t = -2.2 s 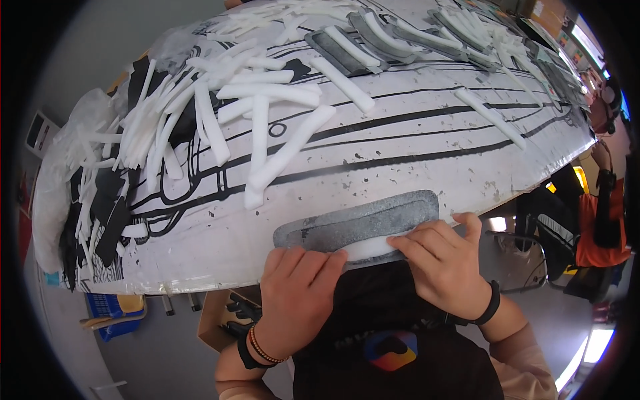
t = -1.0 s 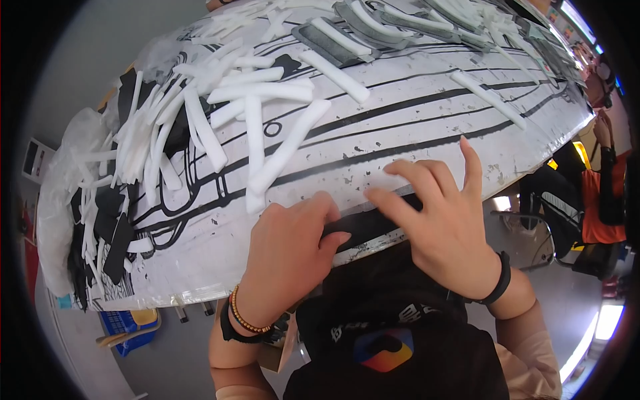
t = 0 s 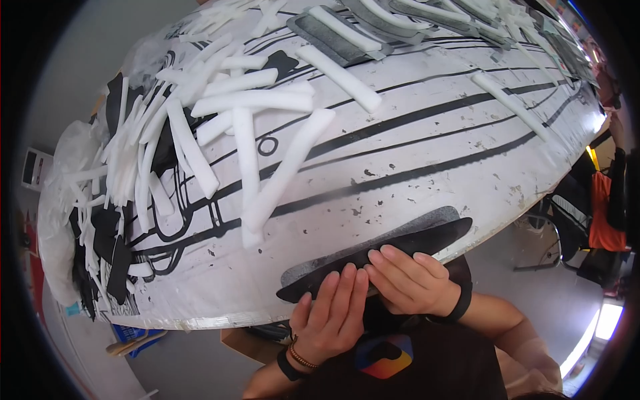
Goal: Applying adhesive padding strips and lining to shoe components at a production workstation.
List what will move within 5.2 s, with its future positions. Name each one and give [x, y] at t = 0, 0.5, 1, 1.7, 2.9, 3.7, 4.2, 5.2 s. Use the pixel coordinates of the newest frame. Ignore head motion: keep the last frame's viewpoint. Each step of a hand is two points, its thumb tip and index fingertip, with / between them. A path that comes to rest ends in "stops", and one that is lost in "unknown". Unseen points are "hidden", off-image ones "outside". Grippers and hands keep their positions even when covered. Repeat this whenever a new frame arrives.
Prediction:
black fabric shoe collar piece with foam padding: [372, 254] [377, 259] [378, 263] [380, 267] [372, 252] [398, 246] [403, 255] [400, 254]
left hand: [350, 297]/[357, 272] [359, 303]/[354, 280] [351, 308]/[352, 287] [332, 314]/[336, 295] [324, 289]/[314, 268] [419, 263]/[428, 247] [431, 271]/[434, 255] [431, 266]/[430, 246]
right hand: [386, 282]/[369, 264] [387, 287]/[370, 267] [392, 289]/[375, 273] [387, 284]/[372, 270] [387, 276]/[372, 253] [459, 219]/[471, 177] [464, 234]/[461, 190] [464, 232]/[440, 199]

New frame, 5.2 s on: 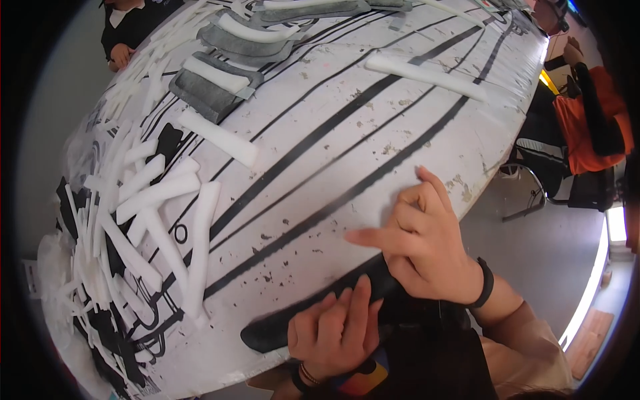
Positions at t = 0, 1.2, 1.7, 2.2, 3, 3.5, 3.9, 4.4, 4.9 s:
black fabric shoe collar piece with foam padding: [328, 302] [335, 297] [331, 296] [320, 306] [305, 300] [333, 342] [331, 377] [336, 349] [361, 337]
left hand: [372, 298]/[362, 281] [395, 276]/[390, 253] [399, 266]/[403, 245] [327, 330]/[307, 308] [283, 332]/[256, 315] [319, 359]/[297, 358] [316, 382]/[300, 377] [286, 355]/[301, 355] [316, 335]/[322, 337]
right hand: [399, 253]/[349, 238] [437, 256]/[432, 257] [440, 264]/[432, 269] [372, 329]/[343, 309] [317, 331]/[286, 309] [341, 344]/[314, 349] [346, 378]/[339, 364] [372, 342]/[373, 325] [396, 329]/[395, 313]

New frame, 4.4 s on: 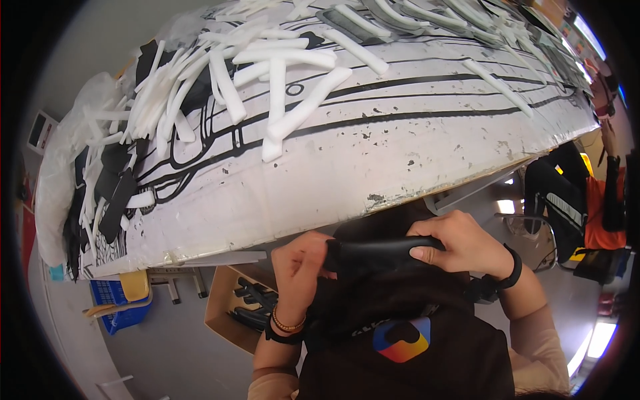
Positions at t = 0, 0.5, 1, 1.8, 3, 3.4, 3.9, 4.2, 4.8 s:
black fabric shoe collar piece with foam padding: [375, 254] [395, 260] [422, 252] [444, 196] [472, 187] [483, 176] [457, 178] [463, 184] [466, 192]
left hand: [326, 236]/[333, 252] [357, 238]/[358, 248] [398, 252]/[377, 262] [440, 154]/[417, 185] [445, 200]/[431, 211] [435, 219]/[425, 226] [395, 220]/[394, 227] [403, 225]/[399, 229] [410, 227]/[404, 241]
right hand: [411, 258]/[414, 245] [430, 263]/[430, 252] [453, 258]/[452, 249] [446, 216]/[444, 187] [487, 158]/[479, 131] [509, 141]/[500, 114] [435, 194]/[423, 210] [445, 197]/[428, 203] [457, 200]/[434, 212]

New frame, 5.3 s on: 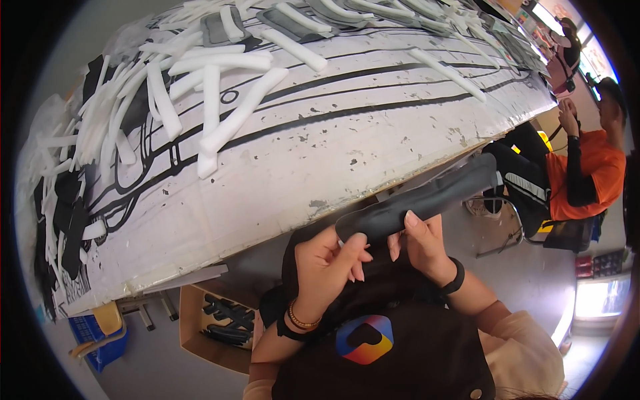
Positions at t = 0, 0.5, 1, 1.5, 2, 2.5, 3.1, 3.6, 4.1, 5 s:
black fabric shoe collar piece with foam padding: [418, 202] [342, 243] [200, 328] hidden hidden hidden hidden hidden hidden hidden
black fabric shoe collar piece with foam padding: [297, 21] [297, 21] [297, 21] [297, 21] [294, 10] [398, 51] [359, 100] [364, 90] [403, 120] [343, 170]
white foam strip: [296, 49] [296, 49] [296, 49] [296, 49] [296, 49] [364, 104] hidden hidden [212, 145] [148, 158]
white foam strip: [244, 108] [244, 108] [244, 108] [244, 108] [244, 108] [244, 108] [244, 108] [244, 108] [244, 100] [121, 173]
white foam strip: [210, 118] [210, 118] [210, 118] [210, 118] [210, 118] [210, 118] [210, 118] [210, 118] [199, 116] [99, 203]
left hand: [354, 233]/[359, 240] [276, 276]/[282, 276] [203, 360]/[209, 355] [238, 335]/[237, 332] [250, 325]/[246, 322] [300, 291]/[306, 283] [385, 192]/[384, 154] [386, 190]/[382, 164] [206, 216]/[213, 208] [135, 213]/[128, 187]
right hand: [407, 214]/[392, 205] [436, 185]/[397, 207] [348, 238]/[326, 249] [343, 41]/[342, 42] [346, 32]/[335, 24] [434, 137]/[438, 114] [395, 131]/[360, 108] [390, 122]/[354, 101] [407, 154]/[388, 126] [341, 216]/[322, 202]

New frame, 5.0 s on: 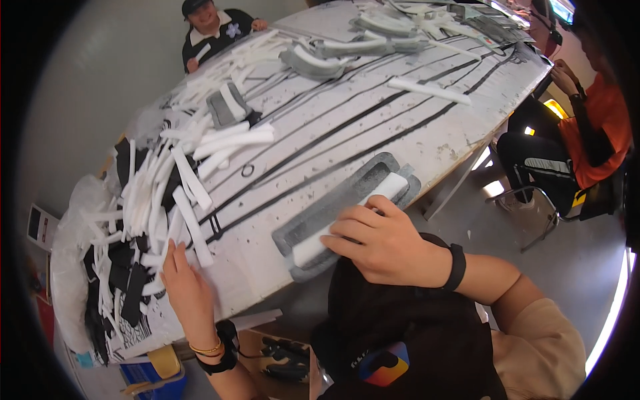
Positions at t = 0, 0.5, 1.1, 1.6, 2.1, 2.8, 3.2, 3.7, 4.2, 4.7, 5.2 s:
black fabric shoe collar piece with foam padding: [345, 214] [343, 222] [334, 223] [326, 227] [330, 250] [329, 236] [329, 225] [338, 231] [339, 230] [327, 242] [331, 243]
white foam strip: [158, 262] [172, 253] stops
left hand: [191, 268]/[182, 249] [274, 238]/[264, 241] [269, 245]/[258, 233] [323, 282]/[317, 260] [310, 289]/[313, 273] [311, 259]/[292, 264] [316, 259]/[292, 266] [316, 262]/[293, 272] [310, 261]/[291, 270] [199, 277]/[204, 274] [298, 274]/[273, 280]
right hand: [355, 250]/[335, 242] [364, 250]/[339, 240] [359, 257]/[335, 243] [351, 268]/[327, 252] [387, 254]/[366, 242] [373, 223]/[361, 214] [358, 249]/[336, 235] [358, 260]/[340, 250] [350, 256]/[334, 245] [350, 256]/[336, 242] [354, 256]/[341, 245]

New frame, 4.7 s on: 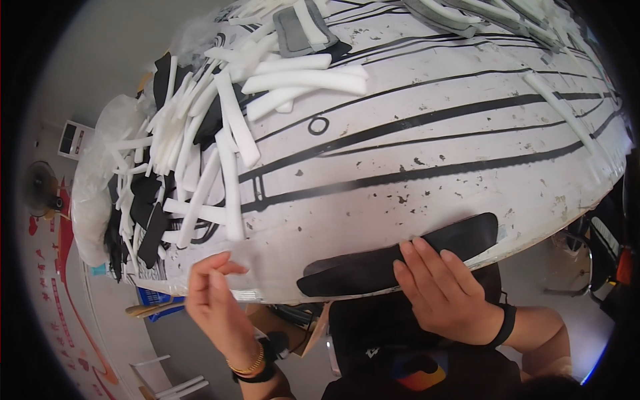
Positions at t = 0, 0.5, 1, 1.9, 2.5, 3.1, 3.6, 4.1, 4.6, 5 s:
black fabric shoe collar piece with foam padding: [398, 260] [402, 261] [405, 265] [405, 259] [409, 268] [421, 257] [413, 259] [437, 277] [465, 284] [459, 288]
left hand: [225, 271]/[232, 260] [349, 280]/[318, 280] [342, 273]/[316, 283] [347, 311]/[353, 293] [332, 305]/[301, 296] [310, 298]/[305, 285] [338, 300]/[333, 298] [378, 318]/[372, 319] [405, 325]/[402, 329] [400, 317]/[396, 319]
right hand: [416, 282]/[406, 259] [419, 282]/[410, 262] [416, 285]/[406, 264] [378, 295]/[368, 277] [382, 290]/[374, 275] [395, 287]/[388, 277] [414, 284]/[407, 275] [405, 301]/[400, 292] [427, 320]/[424, 311] [429, 331]/[428, 324]

